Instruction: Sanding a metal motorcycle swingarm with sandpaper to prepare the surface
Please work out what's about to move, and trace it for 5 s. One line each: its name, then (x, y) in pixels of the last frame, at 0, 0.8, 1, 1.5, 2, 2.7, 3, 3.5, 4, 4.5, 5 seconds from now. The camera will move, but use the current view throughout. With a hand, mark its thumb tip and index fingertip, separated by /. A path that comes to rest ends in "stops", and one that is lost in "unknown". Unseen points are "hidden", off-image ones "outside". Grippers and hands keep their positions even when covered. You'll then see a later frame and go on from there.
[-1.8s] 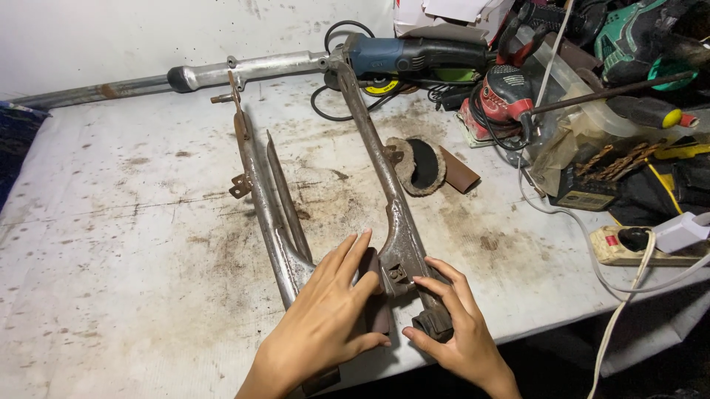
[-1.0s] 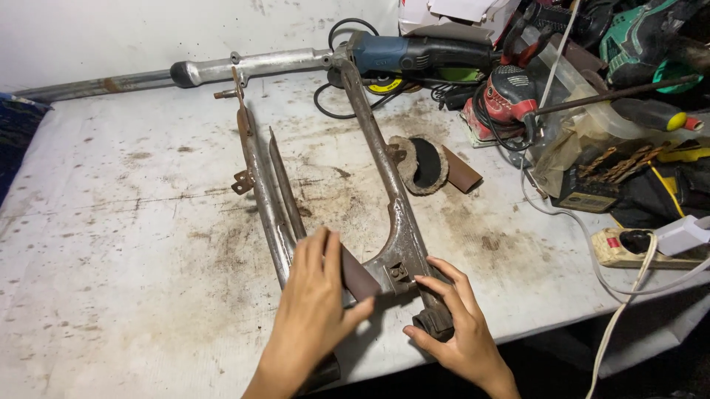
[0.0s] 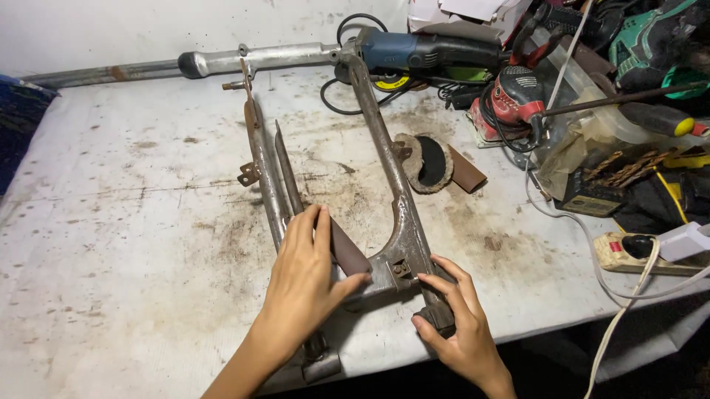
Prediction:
folded brown sandpaper: (345, 248) (382, 266) (371, 248) (370, 251) (386, 287) (392, 291) (391, 285) (390, 276) (379, 248) (392, 286) (389, 279)
left hand: (365, 278)/(324, 205) (402, 304)/(379, 214) (382, 278)/(357, 208) (384, 283)/(360, 201) (397, 323)/(381, 224) (406, 335)/(389, 241) (404, 326)/(384, 234) (405, 312)/(381, 226) (395, 281)/(372, 206) (404, 327)/(390, 231) (400, 319)/(385, 233)

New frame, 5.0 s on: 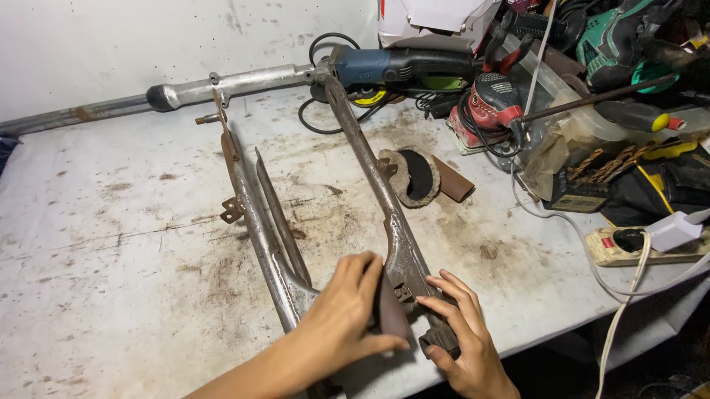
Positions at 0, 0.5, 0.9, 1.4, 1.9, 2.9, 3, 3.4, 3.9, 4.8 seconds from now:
folded brown sandpaper: (389, 306) (374, 277) (373, 274) (375, 284) (390, 312) (385, 295) (374, 280) (386, 305) (384, 290) (372, 278)
left hand: (405, 347)/(380, 257) (388, 309)/(361, 235) (394, 310)/(361, 234) (400, 322)/(365, 239) (409, 354)/(380, 260) (405, 332)/(374, 249) (396, 315)/(364, 240) (407, 347)/(374, 254) (405, 329)/(372, 245) (392, 314)/(360, 236)

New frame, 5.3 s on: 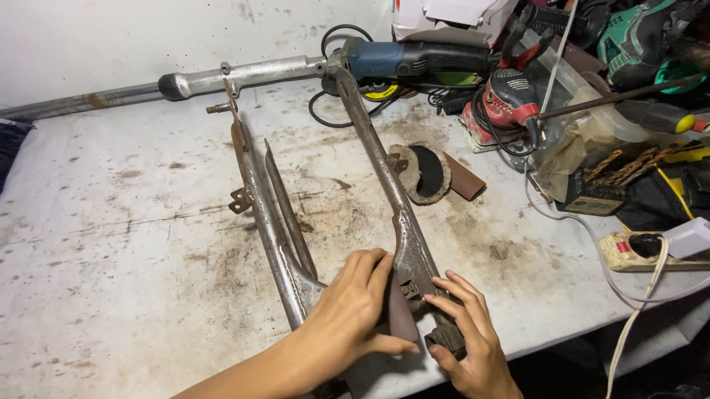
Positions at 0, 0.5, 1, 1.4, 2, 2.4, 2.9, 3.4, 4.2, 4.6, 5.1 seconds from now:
folded brown sandpaper: (398, 309) (396, 303) (382, 274) (394, 294) (402, 319) (386, 285) (403, 317) (382, 279) (387, 284) (375, 265) (391, 297)
left hand: (417, 355)/(391, 255) (413, 349)/(389, 252) (401, 311)/(368, 230) (414, 337)/(383, 243) (418, 367)/(394, 263) (402, 321)/(375, 237) (419, 367)/(396, 263) (400, 319)/(368, 235) (404, 324)/(372, 236) (389, 301)/(363, 221) (403, 342)/(379, 244)

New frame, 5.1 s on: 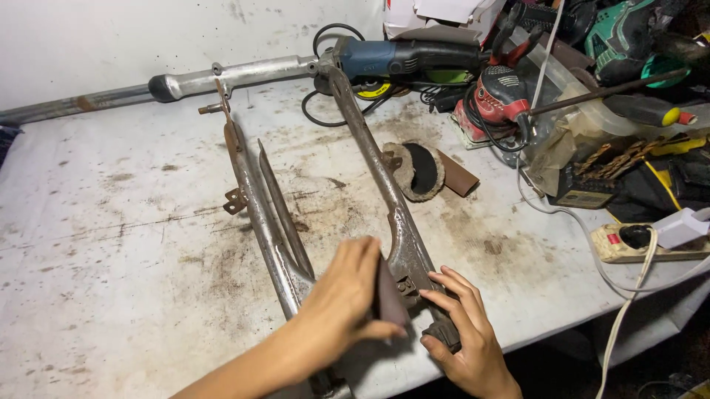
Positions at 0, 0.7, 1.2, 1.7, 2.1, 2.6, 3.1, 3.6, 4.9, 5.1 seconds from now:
folded brown sandpaper: (389, 295) (375, 266) (372, 265) (379, 279) (379, 279) (397, 317) (383, 281) (387, 289) (383, 284) (392, 287)
left hand: (401, 339)/(376, 242) (389, 302)/(363, 225) (383, 302)/(361, 222) (392, 323)/(366, 229) (391, 321)/(364, 226) (405, 367)/(391, 261) (394, 323)/(369, 231) (401, 333)/(369, 235) (399, 325)/(369, 233) (407, 329)/(374, 238)
right hand: (425, 339)/(421, 293) (460, 339)/(427, 290) (457, 339)/(426, 292) (450, 340)/(426, 292) stops

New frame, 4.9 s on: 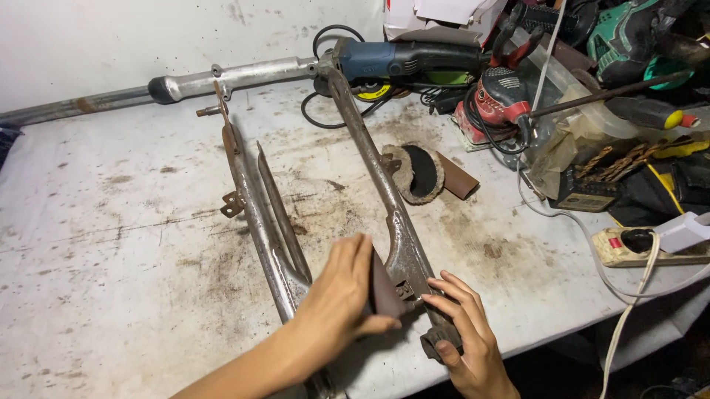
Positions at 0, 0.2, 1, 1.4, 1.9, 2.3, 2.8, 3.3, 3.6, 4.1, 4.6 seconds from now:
folded brown sandpaper: (382, 287) (390, 290) (379, 281) (390, 302) (391, 299) (383, 288) (387, 298) (395, 310) (398, 319) (380, 282) (388, 304)
left hand: (398, 329)/(367, 236) (405, 334)/(372, 241) (395, 323)/(367, 234) (401, 347)/(375, 248) (405, 346)/(377, 247) (397, 328)/(368, 236) (403, 345)/(373, 245) (408, 362)/(387, 257) (410, 370)/(393, 264) (395, 321)/(369, 233) (401, 350)/(377, 247)

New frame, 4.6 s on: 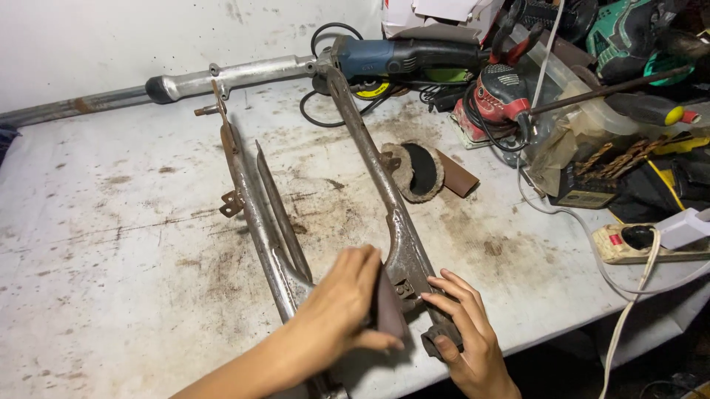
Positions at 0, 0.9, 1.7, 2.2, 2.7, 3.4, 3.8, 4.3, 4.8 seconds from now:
folded brown sandpaper: (388, 304) (381, 288) (385, 299) (393, 315) (389, 300) (380, 285) (384, 290) (399, 320) (383, 283)
left hand: (402, 350)/(377, 247) (391, 329)/(368, 236) (393, 345)/(371, 244) (402, 368)/(386, 260) (395, 345)/(375, 246) (393, 329)/(367, 235) (398, 335)/(371, 238) (405, 372)/(394, 264) (394, 324)/(373, 235)

